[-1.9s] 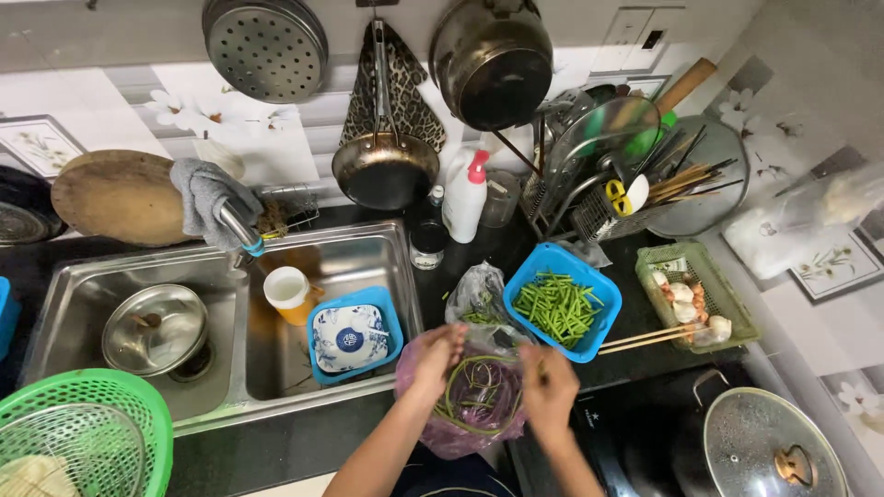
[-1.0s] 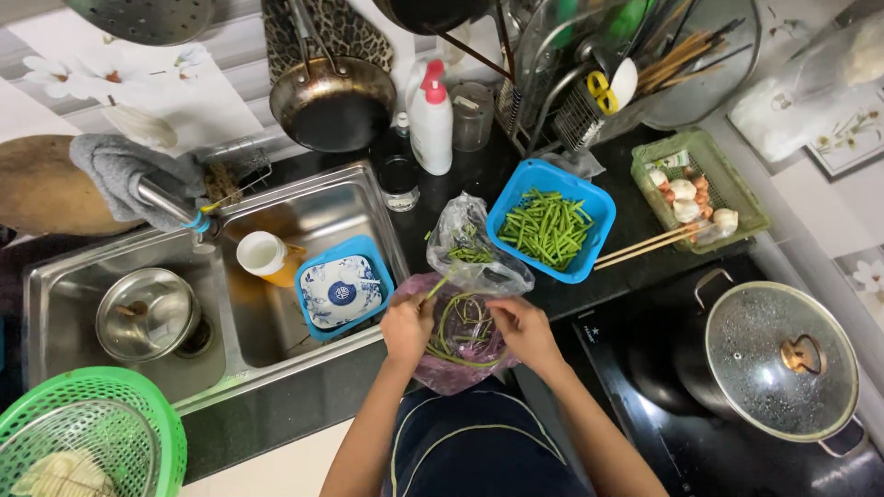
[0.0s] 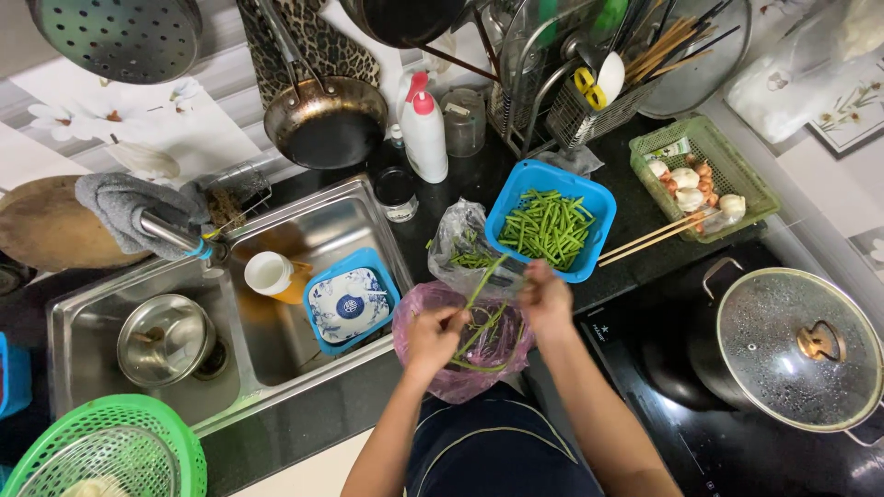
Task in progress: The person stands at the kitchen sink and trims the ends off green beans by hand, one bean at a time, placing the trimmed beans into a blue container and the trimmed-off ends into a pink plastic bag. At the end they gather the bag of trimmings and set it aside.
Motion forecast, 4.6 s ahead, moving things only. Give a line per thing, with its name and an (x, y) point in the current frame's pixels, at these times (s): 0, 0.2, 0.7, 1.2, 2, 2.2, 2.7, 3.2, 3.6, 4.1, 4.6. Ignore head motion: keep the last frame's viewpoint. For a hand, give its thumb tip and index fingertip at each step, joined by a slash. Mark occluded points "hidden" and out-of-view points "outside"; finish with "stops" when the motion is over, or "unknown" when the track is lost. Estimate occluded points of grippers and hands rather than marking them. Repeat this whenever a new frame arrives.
long green bean: (482, 283) (463, 301) (464, 288) (455, 310) (441, 315) hidden hidden hidden hidden hidden hidden
long green bean: hidden hidden hidden hidden hidden hidden (493, 317) (455, 287) (470, 301) (465, 286) (477, 291)
left hand: (463, 317)/(461, 316) (434, 317)/(439, 321) (441, 318)/(446, 321) (442, 325)/(447, 330) (433, 304)/(446, 291) (443, 264)/(454, 253) (489, 321)/(478, 315) (434, 306)/(436, 301) (455, 312)/(453, 302) (442, 306)/(445, 308) (446, 314)/(454, 317)
right hand: (544, 264)/(541, 262) (579, 253)/(573, 251) (494, 300)/(486, 276) (476, 309)/(472, 300) (518, 272)/(517, 256) (511, 299)/(505, 289) (526, 320)/(518, 316) (517, 312)/(509, 297) (489, 309)/(485, 295) (524, 278)/(519, 272) (503, 293)/(497, 296)

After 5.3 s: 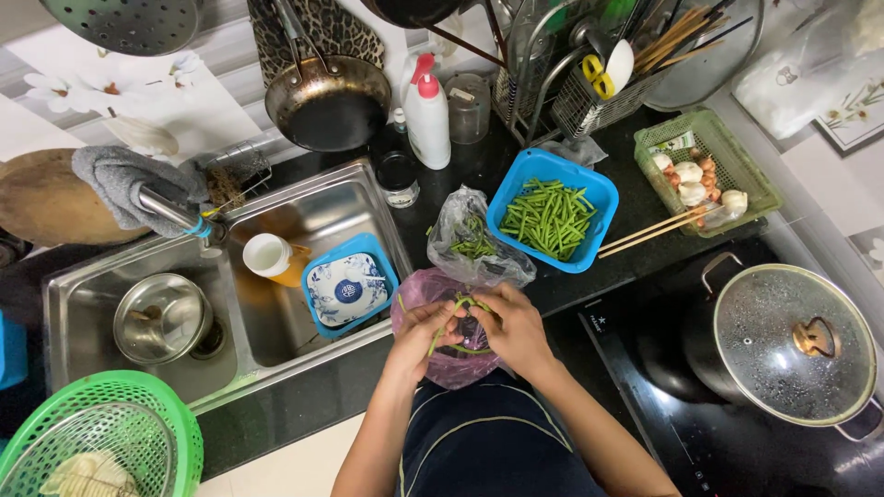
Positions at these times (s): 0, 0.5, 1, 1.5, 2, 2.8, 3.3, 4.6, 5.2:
long green bean: (466, 301) (456, 307) (452, 304) (463, 296) (440, 288) hidden hidden hidden hidden
long green bean: hidden hidden hidden hidden (475, 352) (475, 352) (471, 339) (463, 313) (486, 295)
left hand: (448, 305)/(460, 314) (447, 306)/(460, 314) (447, 299)/(459, 306) (455, 317)/(459, 319) (428, 305)/(440, 306) (444, 261)/(442, 254) (489, 342)/(492, 334) (446, 310)/(454, 308) (472, 315)/(472, 317)
right hand: (475, 310)/(474, 297) (526, 262)/(518, 265) (474, 292)/(466, 274) (489, 288)/(482, 280) (468, 261)/(471, 240) (513, 260)/(513, 256) (522, 311)/(518, 302) (481, 319)/(483, 305) (511, 267)/(505, 275)

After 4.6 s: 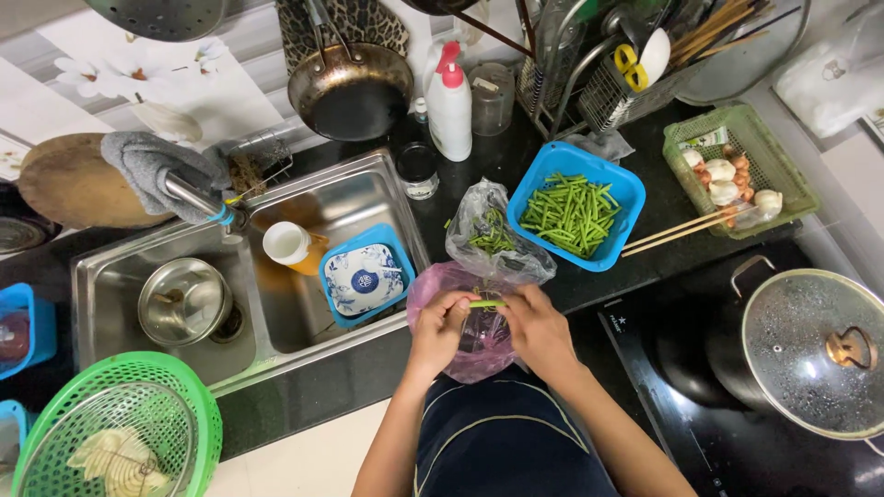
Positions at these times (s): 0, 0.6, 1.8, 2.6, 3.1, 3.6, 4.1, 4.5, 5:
long green bean: (485, 304) (507, 287) (485, 303) (475, 297) (481, 292) (501, 297) (505, 305) (528, 310) (558, 265)
left hand: (467, 300)/(474, 299) (493, 306)/(492, 309) (470, 301)/(476, 309) (465, 297)/(465, 303) (466, 300)/(465, 305) (476, 303)/(480, 310) (485, 306)/(484, 315) (458, 291)/(469, 296) (469, 276)/(483, 279)
right hand: (502, 311)/(504, 297) (532, 261)/(526, 268) (500, 308)/(501, 302) (488, 294)/(486, 270) (498, 297)/(500, 286) (511, 295)/(508, 285) (512, 310)/(511, 297) (523, 297)/(516, 300) (553, 257)/(552, 257)

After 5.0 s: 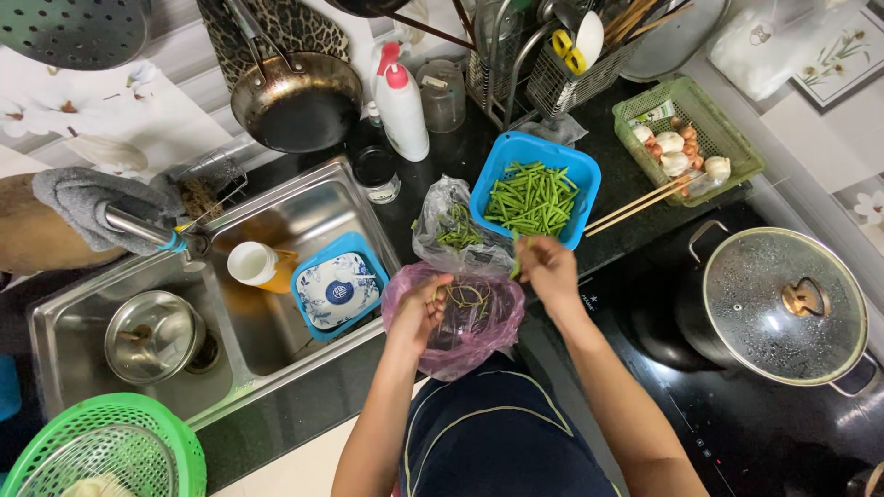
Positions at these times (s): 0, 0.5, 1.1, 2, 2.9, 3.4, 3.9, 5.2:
pink plastic bag: (459, 322) (459, 322) (431, 320) (419, 335) (429, 325) (420, 326) (406, 329) (419, 324)
clear plastic bag of bean ends: (457, 232) (453, 231) (435, 227) (432, 250) (436, 313) stops
left hand: (435, 278)/(450, 279) (442, 241)/(416, 215) (394, 362)/(392, 335) (385, 372)/(380, 333) (388, 362)/(369, 312) (374, 357)/(359, 322) (389, 379)/(374, 348) (376, 342)/(371, 318)
right hand: (514, 249)/(513, 250) (503, 263)/(502, 245) (463, 253)/(460, 245) (435, 243)/(433, 226) (435, 326)/(417, 293) (474, 302)/(484, 269) (404, 233)/(397, 222) (489, 287)/(488, 277)

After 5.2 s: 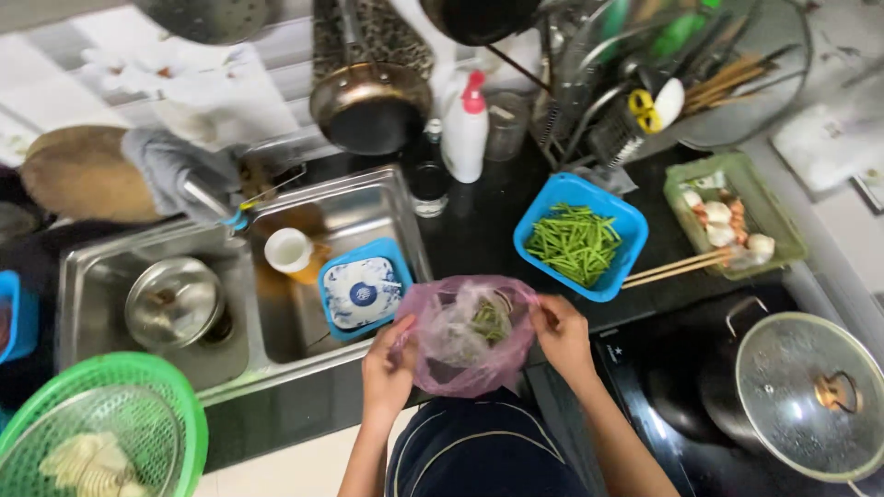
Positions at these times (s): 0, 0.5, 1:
pink plastic bag: (467, 335) (474, 332) (597, 284)
left hand: (414, 344)/(414, 321) (467, 330)/(474, 313) (475, 332)/(473, 306)
right hand: (531, 313)/(531, 304) (488, 368)/(508, 293) (639, 298)/(626, 293)

